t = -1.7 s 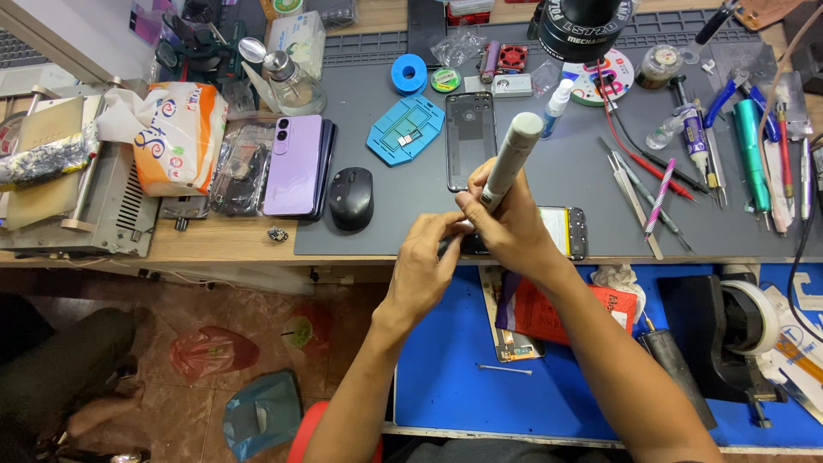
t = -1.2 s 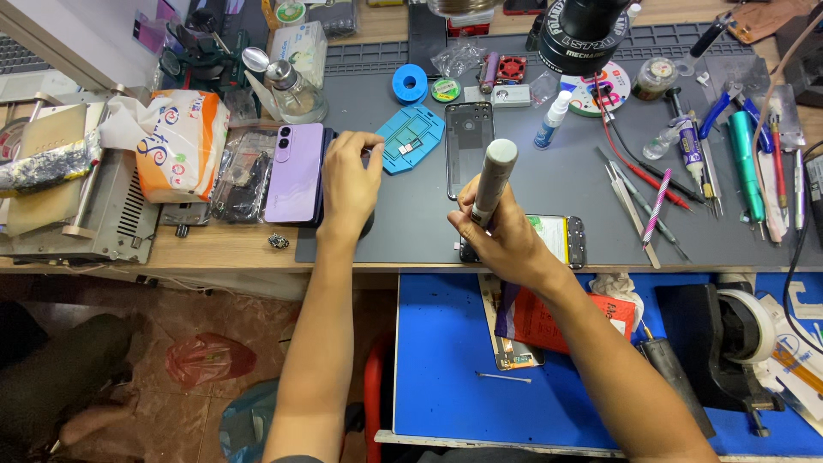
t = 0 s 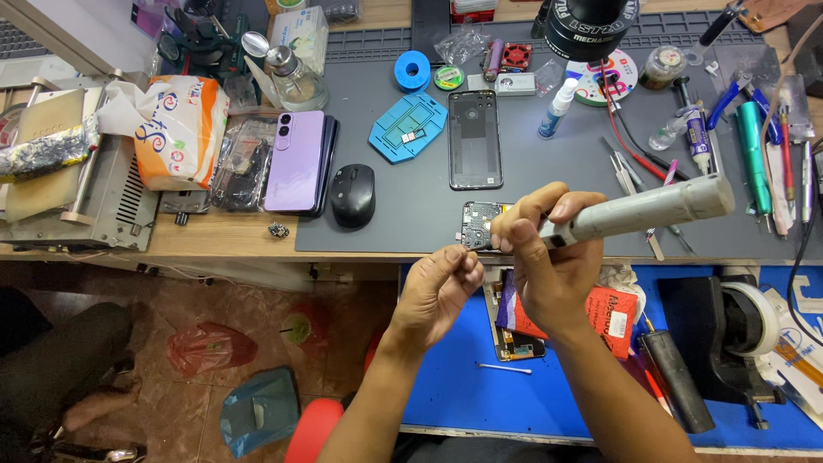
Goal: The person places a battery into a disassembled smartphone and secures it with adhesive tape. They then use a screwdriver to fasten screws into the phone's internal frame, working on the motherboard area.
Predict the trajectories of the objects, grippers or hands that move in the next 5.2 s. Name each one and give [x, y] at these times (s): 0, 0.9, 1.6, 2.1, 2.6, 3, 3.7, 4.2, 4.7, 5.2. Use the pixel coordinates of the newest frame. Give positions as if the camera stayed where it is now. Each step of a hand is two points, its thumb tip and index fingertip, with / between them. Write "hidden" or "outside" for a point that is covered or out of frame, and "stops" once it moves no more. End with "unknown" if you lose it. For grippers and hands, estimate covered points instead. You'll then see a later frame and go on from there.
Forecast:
grey electric screwdriver: [611, 219] [538, 210] [490, 205] [487, 206] [485, 210] [561, 192] [648, 229] [637, 233] [622, 224] [532, 207]
left hand: [457, 250]/[465, 255] [465, 262]/[468, 251] [460, 268]/[461, 246] [381, 143]/[381, 131] [406, 125]/[405, 126] [396, 121]/[393, 118] [474, 251]/[475, 242] [474, 253]/[477, 242] [477, 256]/[472, 243] [470, 263]/[481, 244]
right hand: [521, 218]/[559, 217] [477, 219]/[501, 214] [452, 224]/[464, 214] [452, 227]/[461, 216] [453, 227]/[458, 216] [499, 211]/[520, 203] [554, 229]/[592, 228] [543, 229]/[582, 229] [533, 224]/[570, 221] [479, 217]/[501, 212]

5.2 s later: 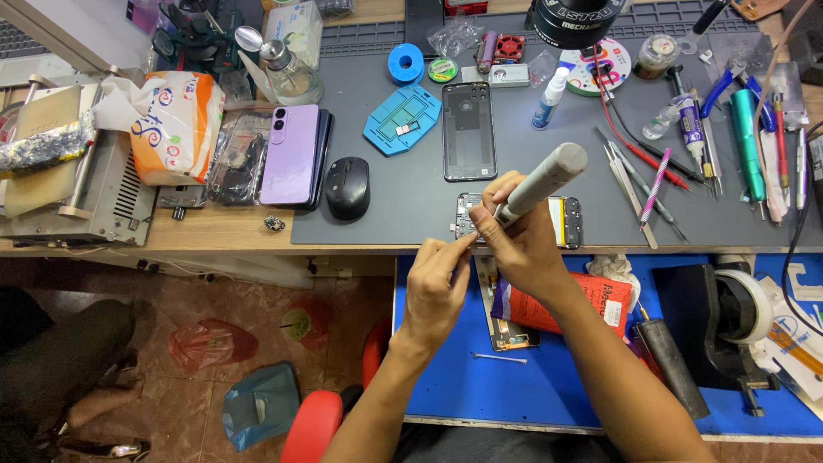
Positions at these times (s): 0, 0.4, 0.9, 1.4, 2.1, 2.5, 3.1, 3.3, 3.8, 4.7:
grey electric screwdriver: [525, 197] [510, 198] [520, 195] [515, 195] [516, 197] [512, 198] [502, 206] [504, 203] [615, 178] [628, 182]
left hand: [465, 254]/[476, 235] [450, 245]/[457, 227] [423, 218]/[427, 203] [421, 221]/[424, 206] [423, 225]/[427, 210] [425, 226]/[431, 212] [387, 116]/[389, 111] [403, 116]/[404, 117] [418, 119]/[413, 117] [469, 220]/[453, 209]
right hand: [472, 207]/[494, 202] [465, 210]/[482, 204] [470, 210]/[488, 202] [466, 212]/[483, 203] [467, 213]/[484, 206] [466, 215]/[482, 208] [460, 219]/[474, 213] [461, 218]/[475, 211] [541, 181]/[572, 177] [540, 176]/[580, 175]

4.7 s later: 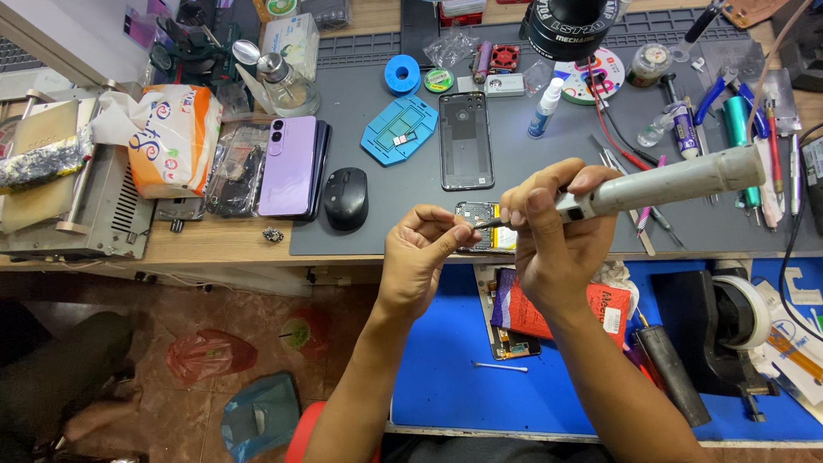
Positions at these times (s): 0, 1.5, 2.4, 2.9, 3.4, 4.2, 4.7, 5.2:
grey electric screwdriver: [624, 194] [599, 148] [629, 160] [628, 152] [529, 140] [505, 147] [504, 151] [570, 132]
left hand: [467, 230]/[451, 219] [489, 201]/[484, 199] [477, 192]/[477, 193] [483, 196]/[476, 191] [480, 207]/[488, 180] [455, 196]/[468, 173] [415, 194]/[427, 176] [418, 195]/[430, 179]
right hand: [536, 189]/[576, 187] [535, 153]/[564, 152] [547, 153]/[587, 159] [549, 147]/[586, 152] [486, 155]/[505, 148] [471, 169]/[484, 158] [471, 173]/[481, 163] [516, 150]/[539, 142]

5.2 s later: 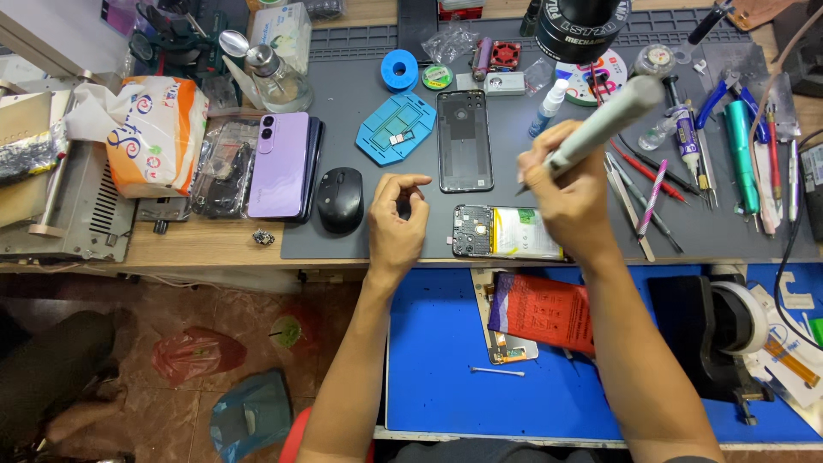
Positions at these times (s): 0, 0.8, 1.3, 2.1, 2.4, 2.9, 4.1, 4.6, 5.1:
grey electric screwdriver: [581, 141] [676, 165] [584, 296] [504, 381] stops
opened smartphone with exposed battery: [514, 233] [514, 233] [514, 233] [514, 233] [514, 233] [506, 257] [492, 256] [497, 254] [499, 264]
left hand: [417, 199]/[431, 183] [417, 191]/[425, 174] [417, 189]/[425, 179] [415, 191]/[426, 181] [415, 230]/[424, 219] [509, 286]/[502, 264] [494, 261]/[494, 236] [500, 258]/[499, 231] [505, 271]/[501, 242]
right hand: [521, 156]/[546, 149] [619, 160]/[642, 164] [573, 314]/[572, 307] [493, 381]/[490, 355] [537, 239]/[540, 212] [534, 254]/[531, 234] [518, 266]/[511, 256] [522, 262]/[514, 254] [554, 224]/[547, 211]

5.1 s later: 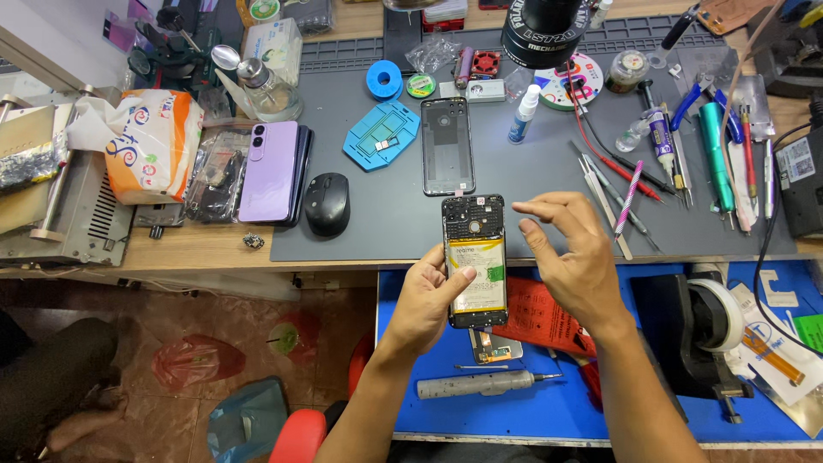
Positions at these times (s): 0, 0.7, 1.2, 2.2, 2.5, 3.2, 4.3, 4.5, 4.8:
grey electric screwdriver: [486, 383] [486, 383] [486, 383] [485, 384] [502, 347] [585, 213] [483, 159] [472, 161] [464, 158]
opened smartphone with exposed battery: [475, 261] [504, 230] [501, 236] stops
left hand: [479, 267]/[476, 240] [412, 227]/[391, 199] [385, 157]/[382, 158] [419, 213]/[408, 198] [417, 229]/[410, 216] [452, 256]/[444, 244] [436, 234]/[440, 208] stops
right hand: [522, 220]/[515, 208] [535, 225]/[518, 212] [524, 221]/[518, 211] [478, 405]/[470, 374] [488, 363]/[482, 339] [510, 215]/[544, 208] [437, 175]/[458, 163] [430, 179]/[448, 167] [423, 178]/[440, 166]

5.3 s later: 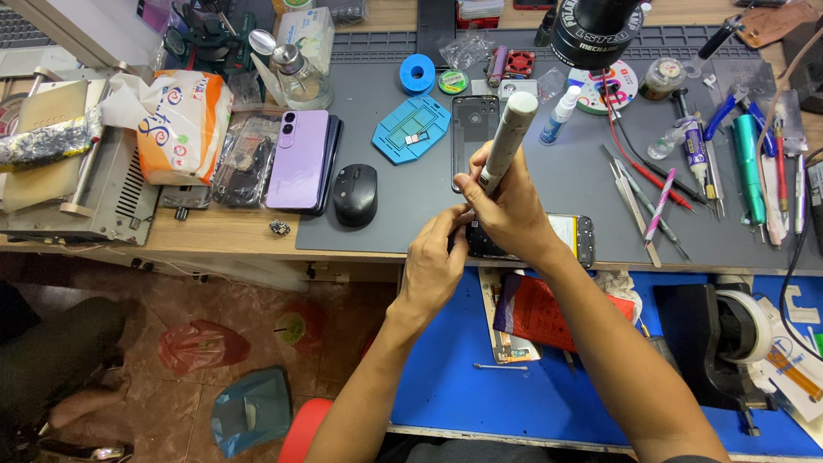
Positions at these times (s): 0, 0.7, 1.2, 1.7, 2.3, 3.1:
grey electric screwdriver: [502, 154] [497, 162] [496, 161] [530, 151] [607, 242] [488, 382]
left hand: [464, 230]/[470, 207] [445, 223]/[449, 201] [444, 224]/[449, 201] [447, 226]/[451, 202] [462, 224]/[461, 194] [437, 185]/[439, 166]
right hand: [458, 175]/[475, 162] [459, 182]/[474, 169] [458, 181]/[474, 168] [486, 168]/[505, 153] [554, 272]/[557, 256] [501, 167]/[515, 167]

